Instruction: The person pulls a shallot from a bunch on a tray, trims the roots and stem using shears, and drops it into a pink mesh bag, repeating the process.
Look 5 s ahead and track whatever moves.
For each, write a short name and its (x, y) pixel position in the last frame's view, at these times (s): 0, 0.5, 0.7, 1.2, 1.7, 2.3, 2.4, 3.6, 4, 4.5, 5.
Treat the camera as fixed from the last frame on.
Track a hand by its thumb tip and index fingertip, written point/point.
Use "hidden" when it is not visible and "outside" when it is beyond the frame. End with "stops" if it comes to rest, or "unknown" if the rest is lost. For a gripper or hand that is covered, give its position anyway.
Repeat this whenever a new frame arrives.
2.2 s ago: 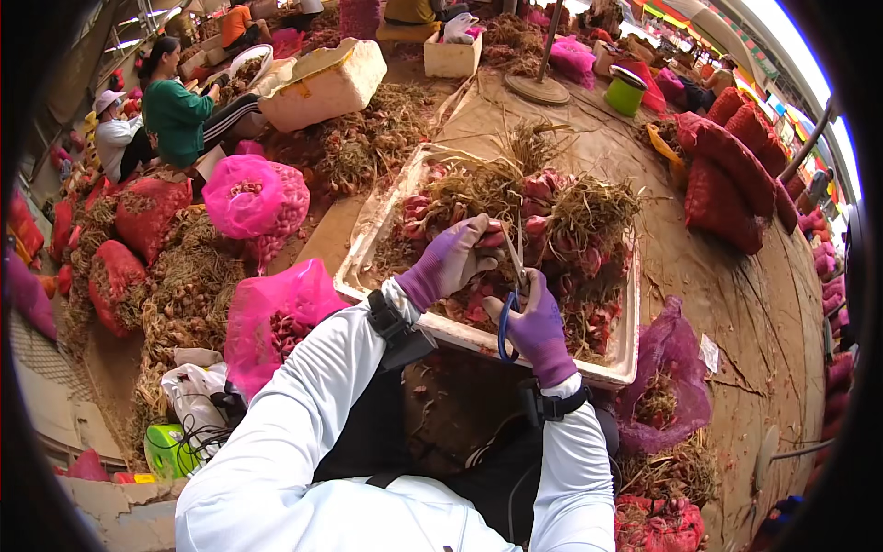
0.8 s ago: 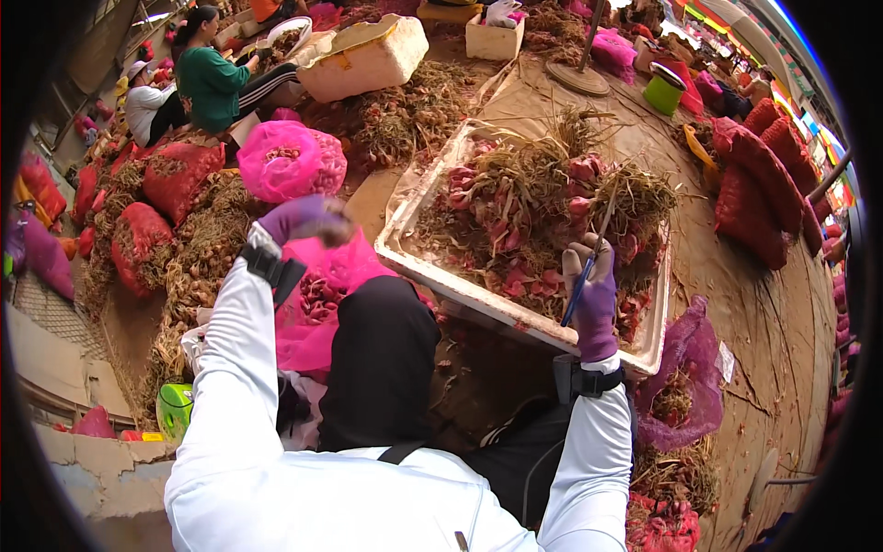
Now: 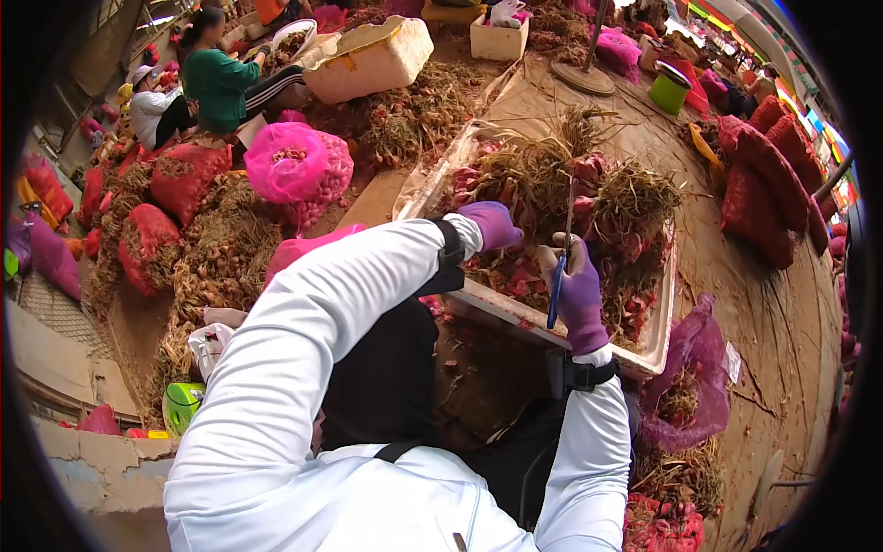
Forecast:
blue-handled shears: (564, 254) (567, 259) (574, 254) (496, 247) (483, 244) (563, 237) (574, 239) (611, 266) (616, 258) (634, 265) (597, 260)
small red shallot cluster: hidden hidden (491, 199) (463, 194) (447, 217) (525, 237) (533, 241) (571, 266) (578, 268) (573, 281) (566, 271)
left hand: (521, 233)/(495, 226) (517, 225)/(501, 238) (491, 188)/(494, 203) (457, 176)/(462, 166) (444, 206)/(460, 184) (514, 234)/(514, 227) (524, 239)/(523, 234) (570, 288)/(569, 246) (572, 286)/(582, 246) (566, 305)/(582, 285) (565, 300)/(589, 250)
right hand: (541, 248)/(557, 240) (543, 258)/(558, 250) (550, 256)/(555, 253) (495, 230)/(479, 258) (478, 221)/(464, 253) (526, 246)/(543, 232) (537, 248)/(555, 233) (592, 271)/(605, 254) (582, 265)/(604, 247) (607, 272)/(623, 250) (570, 272)/(583, 250)

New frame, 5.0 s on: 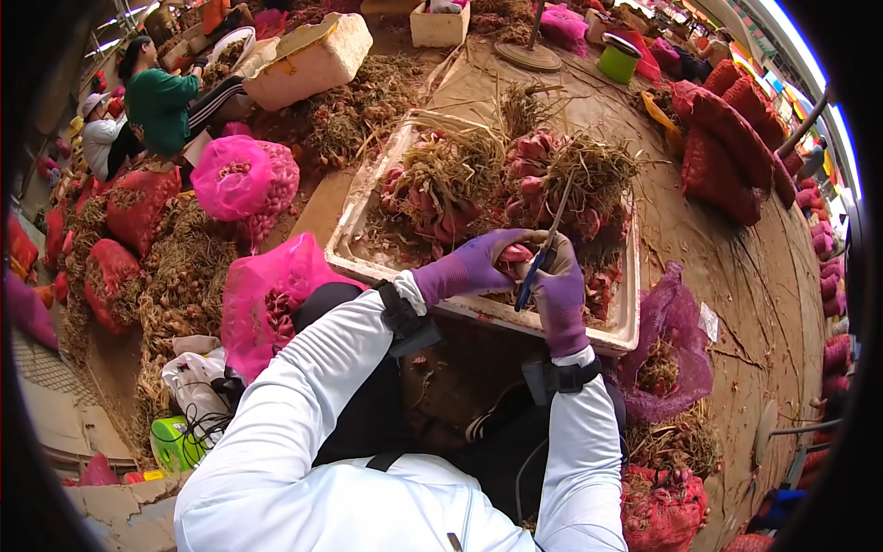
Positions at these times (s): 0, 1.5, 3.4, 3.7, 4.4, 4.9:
blue-handled shears: (549, 241) (577, 241) (590, 245) (561, 248) (562, 248) (553, 248)
left hand: (520, 287)/(539, 232) (526, 262)/(539, 241) (519, 257)/(523, 221) (516, 246)/(528, 243) (517, 260)/(527, 244) (517, 282)/(537, 243)
right hand: (521, 257)/(533, 233) (549, 247)/(561, 229) (549, 244)/(567, 228) (538, 262)/(545, 229) (536, 257)/(546, 230) (535, 256)/(547, 232)

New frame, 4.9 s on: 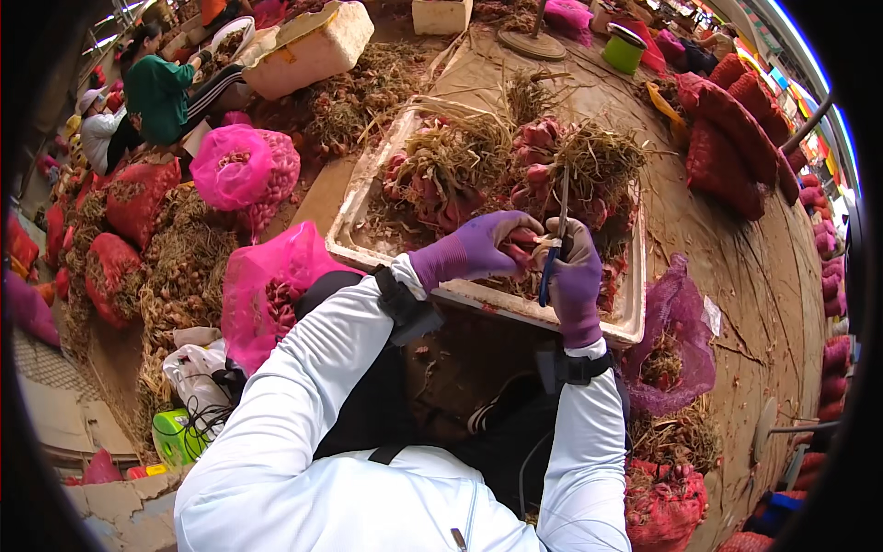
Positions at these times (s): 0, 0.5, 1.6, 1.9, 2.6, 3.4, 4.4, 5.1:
blue-handled shears: (559, 237) (564, 231) (586, 238) (580, 230) (570, 230) (581, 225) (510, 247) (542, 240)
small red shallot cluster: (523, 246) (525, 227) (542, 236) (536, 240) (533, 234) (528, 240) (495, 178) (515, 193)
left hand: (522, 272)/(542, 232) (531, 247)/(528, 206) (525, 254)/(537, 218) (537, 263)/(539, 221) (532, 258)/(542, 211) (523, 251)/(541, 242) (495, 192)/(504, 168) (506, 206)/(514, 177)
right hand: (540, 245)/(552, 222) (538, 239)/(555, 218) (563, 237)/(564, 223) (558, 235)/(576, 219) (538, 237)/(553, 218) (546, 232)/(562, 208) (518, 252)/(488, 253) (521, 251)/(517, 242)

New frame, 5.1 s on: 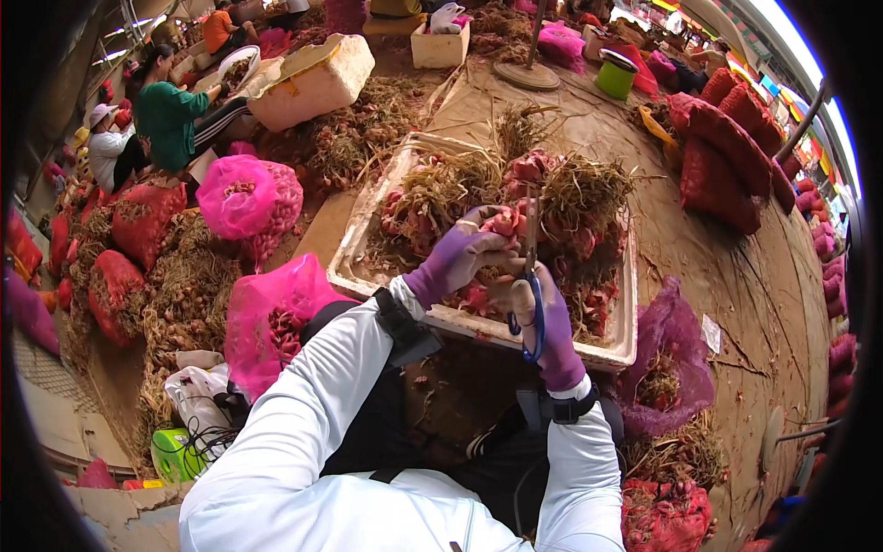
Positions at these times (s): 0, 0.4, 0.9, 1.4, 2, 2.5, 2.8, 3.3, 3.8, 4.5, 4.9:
blue-handled shears: (530, 269) (571, 260) (556, 268) (561, 262) (560, 262) (563, 259) (544, 256) (548, 264) (552, 266) (514, 272) (513, 272)
small red shallot cluster: (505, 225) (518, 257) (522, 268) (516, 284) (525, 265) (513, 253) (495, 251) (503, 260) (491, 241) (480, 240) (474, 226)
left hand: (497, 238)/(504, 210) (514, 264)/(523, 246) (522, 278)/(533, 250) (509, 300)/(539, 261) (528, 279)/(538, 244) (505, 232)/(518, 220) (497, 239)/(500, 228) (509, 243)/(519, 255) (482, 207)/(505, 217) (468, 210)/(491, 214) (464, 195)/(497, 202)
right hand: (510, 280)/(507, 272) (535, 264)/(559, 240) (533, 271)/(546, 245) (536, 268)/(546, 246) (536, 264)/(551, 246) (534, 266)/(545, 247) (519, 271)/(538, 244) (519, 268)/(541, 243) (516, 283)/(545, 248) (494, 288)/(516, 274) (485, 301)/(519, 262)

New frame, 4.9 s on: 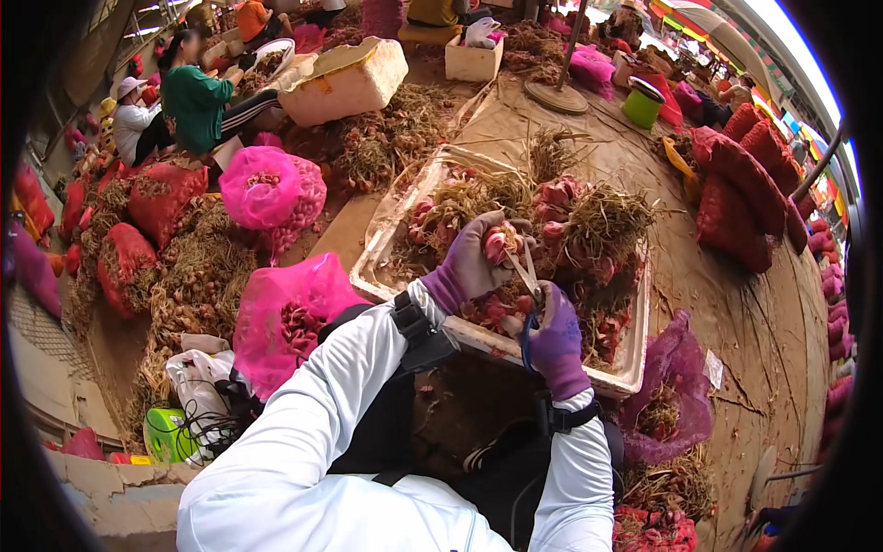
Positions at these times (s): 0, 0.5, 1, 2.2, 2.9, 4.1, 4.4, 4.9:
blue-handled shears: (534, 293) (534, 288) (530, 296) (562, 285) (542, 292) (589, 282) (592, 286) (583, 285)
small red shallot cluster: (501, 244) (499, 257) (501, 252) (494, 246) (500, 260) (549, 284) stops
left hand: (494, 212)/(526, 223) (505, 230)/(532, 240) (497, 217)/(520, 215) (497, 219)/(530, 234) (508, 233)/(537, 249) (553, 307)/(574, 249) (555, 312)/(568, 245) (550, 305)/(568, 250)
right hand: (504, 318)/(540, 284) (518, 305)/(542, 295) (497, 318)/(533, 289) (548, 292)/(575, 269) (531, 298)/(549, 282) (556, 287)/(573, 275) (565, 291)/(580, 277) (560, 284)/(567, 274)

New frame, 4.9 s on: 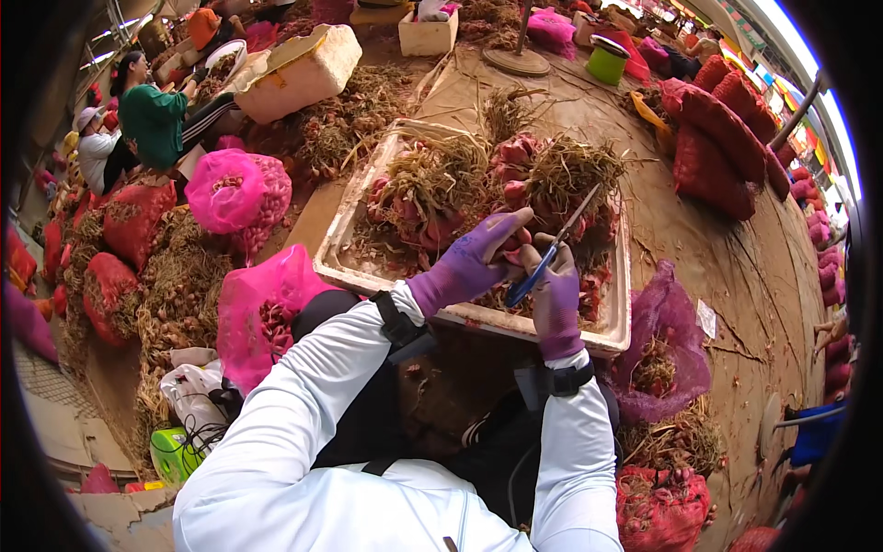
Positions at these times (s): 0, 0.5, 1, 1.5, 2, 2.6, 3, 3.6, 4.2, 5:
small red shallot cluster: (516, 247) (525, 248) (530, 248) (518, 253) (522, 252) (530, 248) (523, 244) (515, 251) (521, 234) (525, 279)
left hand: (521, 270)/(532, 210) (498, 239)/(512, 192) (509, 234)/(518, 212) (504, 250)/(506, 242) (510, 231)/(512, 226) (483, 215)/(483, 207) (528, 268)/(534, 219) (525, 279)/(521, 233) (520, 261)/(519, 217) (525, 297)/(538, 261)
right hand: (529, 247)/(536, 236) (542, 244)/(534, 234) (535, 247)/(542, 234) (512, 263)/(533, 232) (513, 259)/(531, 231) (538, 244)/(555, 223) (545, 240)/(539, 232) (535, 252)/(552, 232) stops

